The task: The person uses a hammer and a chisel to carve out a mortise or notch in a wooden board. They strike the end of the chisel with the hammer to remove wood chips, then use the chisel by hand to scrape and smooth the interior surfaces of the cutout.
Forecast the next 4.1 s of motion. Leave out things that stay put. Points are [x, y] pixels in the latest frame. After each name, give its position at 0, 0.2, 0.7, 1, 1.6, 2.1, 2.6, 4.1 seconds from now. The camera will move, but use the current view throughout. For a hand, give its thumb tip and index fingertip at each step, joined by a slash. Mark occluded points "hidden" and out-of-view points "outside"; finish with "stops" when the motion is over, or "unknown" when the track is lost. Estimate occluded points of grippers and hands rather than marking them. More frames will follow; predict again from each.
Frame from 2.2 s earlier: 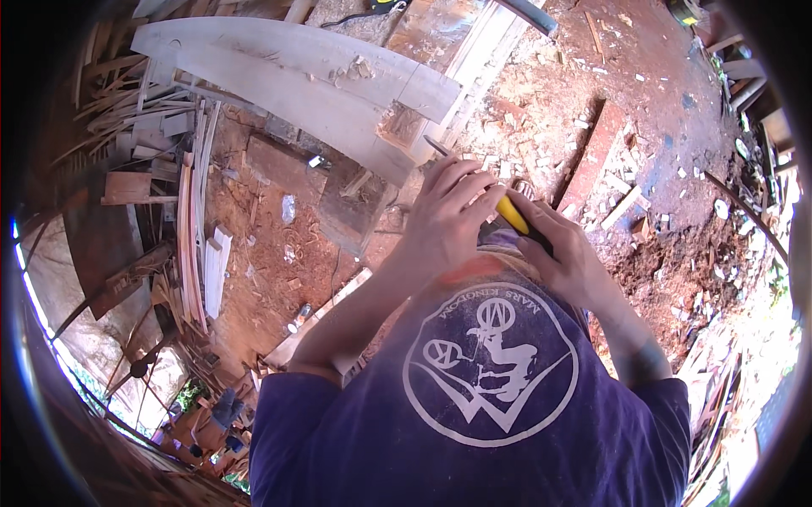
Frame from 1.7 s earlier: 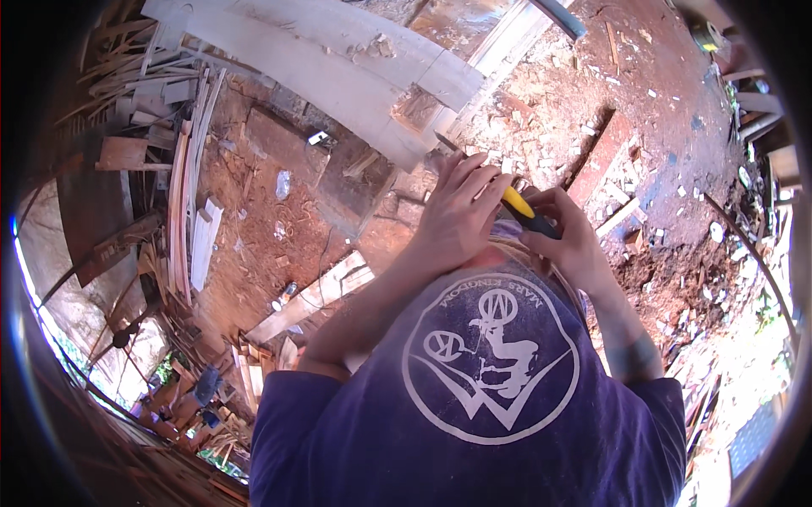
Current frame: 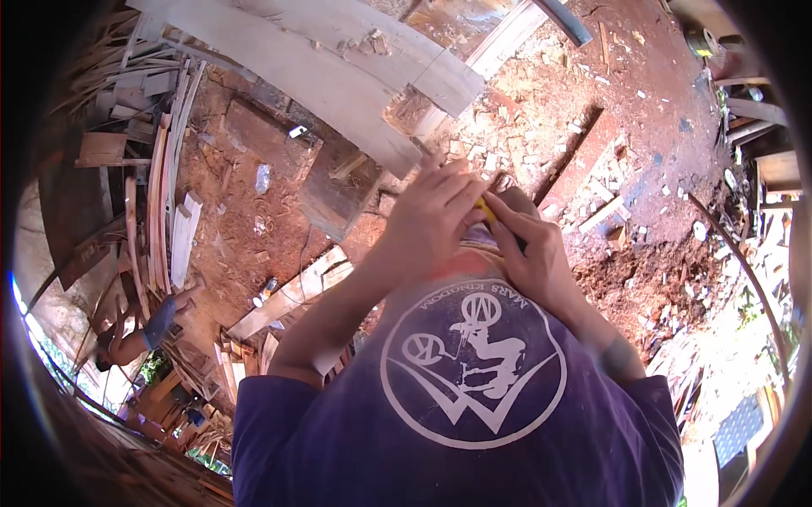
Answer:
chisel with yellow and black handle: [483, 207] [488, 201] [486, 195] [470, 175] [473, 168] [481, 178] [464, 170] [463, 179]
left hand: [475, 207]/[472, 176] [478, 199]/[476, 176] [487, 205]/[484, 172] [476, 184]/[471, 156] [483, 185]/[479, 160] [481, 183]/[478, 158] [469, 184]/[461, 165] [464, 191]/[463, 167]
right hand: [494, 222]/[484, 189] [496, 213]/[487, 181] [502, 209]/[491, 180] [497, 199]/[484, 167] [499, 196]/[487, 165] [502, 197]/[491, 169] [475, 209]/[462, 182] [484, 207]/[474, 179]

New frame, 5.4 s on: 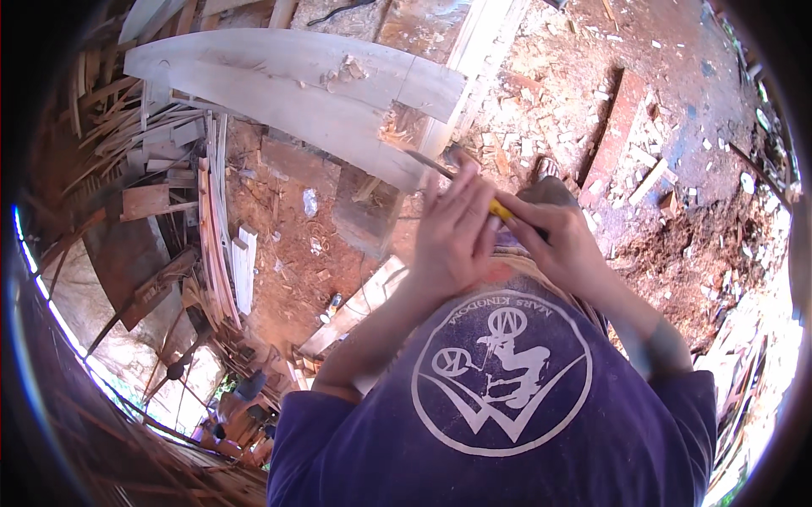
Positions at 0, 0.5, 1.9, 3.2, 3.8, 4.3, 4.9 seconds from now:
chisel with yellow and black handle: [497, 209] [517, 174] [496, 195] [486, 192] [471, 194] stops
left hand: [492, 217]/[490, 184] [397, 150]/[391, 139] [298, 183]/[302, 176] [408, 203]/[412, 197] [447, 203]/[452, 202] [454, 168]/[478, 174] [460, 170]/[479, 172]
right hand: [517, 224]/[504, 193] [538, 194]/[529, 171] [515, 212]/[502, 182] [516, 211]/[503, 182] [496, 207]/[475, 191] [489, 203]/[472, 171] [494, 208]/[480, 174]

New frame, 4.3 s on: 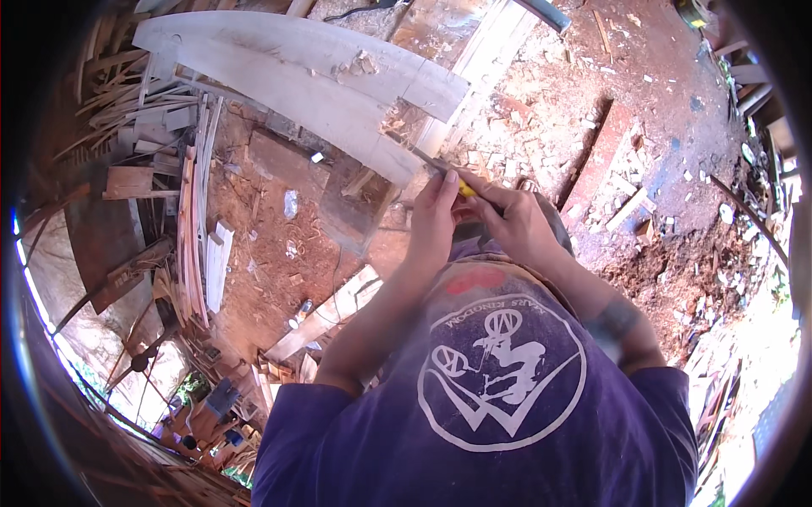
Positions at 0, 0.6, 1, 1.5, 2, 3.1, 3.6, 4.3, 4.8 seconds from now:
chisel with yellow and black handle: [464, 188] [461, 191] [489, 189] [478, 169] [478, 161] [503, 177] [553, 190] [563, 203] [511, 176]
left hand: [448, 169]/[469, 178] [453, 171]/[470, 176] [483, 171]/[488, 180] [466, 159]/[483, 170] [462, 153]/[487, 162] [489, 163]/[508, 172] [474, 167]/[461, 146] [471, 149]/[438, 123] [492, 157]/[513, 158]
right hand: [479, 203]/[465, 173] [483, 209]/[472, 177] [500, 199]/[485, 184] [492, 196]/[482, 164] [495, 187]/[481, 159] [522, 206]/[510, 175] [567, 229]/[573, 204] [584, 236]/[580, 202] [537, 216]/[517, 176]

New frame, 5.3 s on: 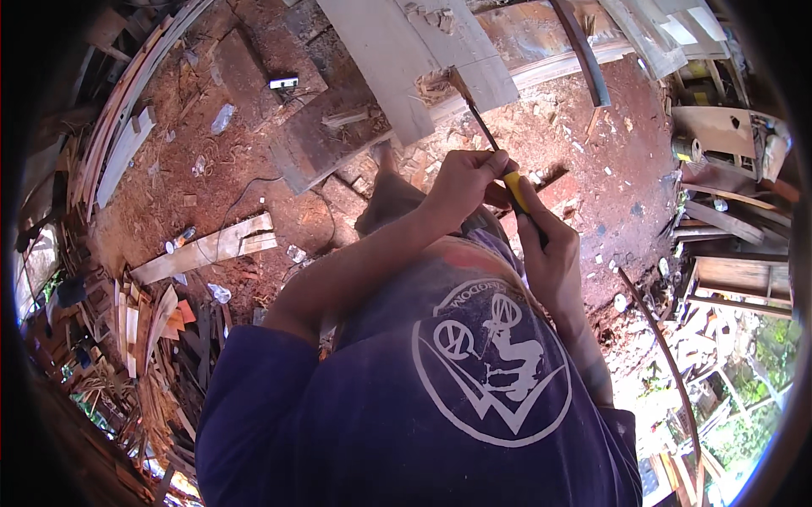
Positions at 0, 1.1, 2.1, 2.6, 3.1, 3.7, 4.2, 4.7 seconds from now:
chisel with yellow and black handle: [511, 179] [508, 169] [513, 178] [509, 180] [490, 167] [501, 173] [496, 173] [488, 150]
left hand: [505, 162]/[515, 175] [504, 158]/[513, 174] [501, 153]/[512, 169] [500, 153]/[509, 168] [491, 146]/[495, 161] [487, 139]/[495, 161] [491, 149]/[495, 165] [484, 130]/[497, 151]
right hand: [526, 218]/[521, 181] [526, 211]/[522, 173] [523, 218]/[522, 184] [514, 194]/[513, 162] [504, 213]/[504, 178] [506, 206]/[506, 172] [504, 210]/[503, 173] [505, 202]/[504, 168]

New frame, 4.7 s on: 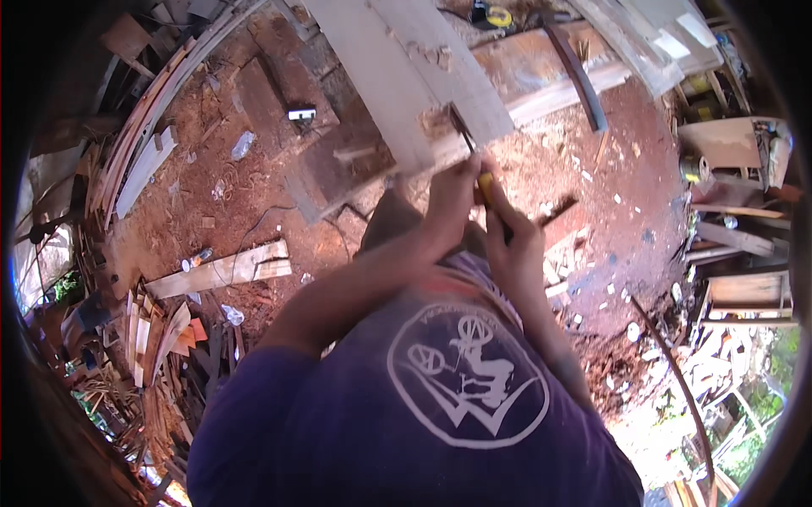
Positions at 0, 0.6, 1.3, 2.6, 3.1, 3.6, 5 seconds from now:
chisel with yellow and black handle: [485, 181] [490, 182] [489, 177] [485, 189] [476, 176] [482, 209] [476, 205]
left hand: [480, 162]/[494, 182] [486, 165]/[499, 182] [475, 145]/[494, 157] [481, 178]/[491, 186] [469, 160]/[481, 174] [473, 184]/[486, 194] [476, 172]/[481, 188]
right hand: [501, 230]/[500, 197] [503, 221]/[501, 187] [499, 203]/[497, 172] [500, 224]/[500, 193] [491, 219]/[493, 188] [492, 249]/[499, 210] [481, 242]/[488, 209]

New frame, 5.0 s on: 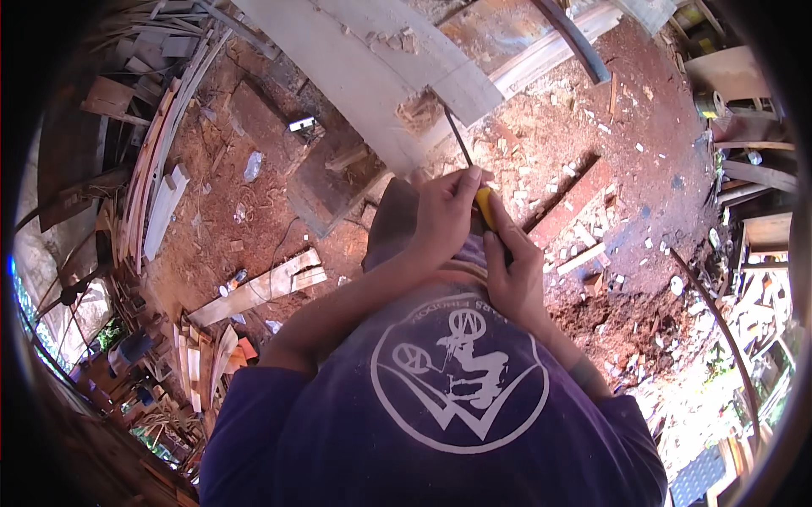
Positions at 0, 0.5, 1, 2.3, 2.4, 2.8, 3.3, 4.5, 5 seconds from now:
chisel with yellow and black handle: [482, 194] [477, 189] [471, 162] [483, 202] [468, 164] [475, 177] [472, 159] [525, 240] [288, 115]
left hand: [475, 158]/[486, 172] [473, 161]/[479, 166] [467, 141]/[479, 146] [482, 173]/[483, 173] [461, 144]/[475, 153] [468, 150]/[476, 156] [462, 129]/[478, 134] [504, 246]/[526, 216] [327, 98]/[317, 93]
right hand: [494, 234]/[495, 196] [490, 225]/[490, 186] [487, 207]/[482, 173] [493, 237]/[494, 199] [482, 214]/[483, 180] [487, 208]/[487, 169] [490, 200]/[487, 167] [553, 273]/[540, 233] [611, 55]/[601, 47]

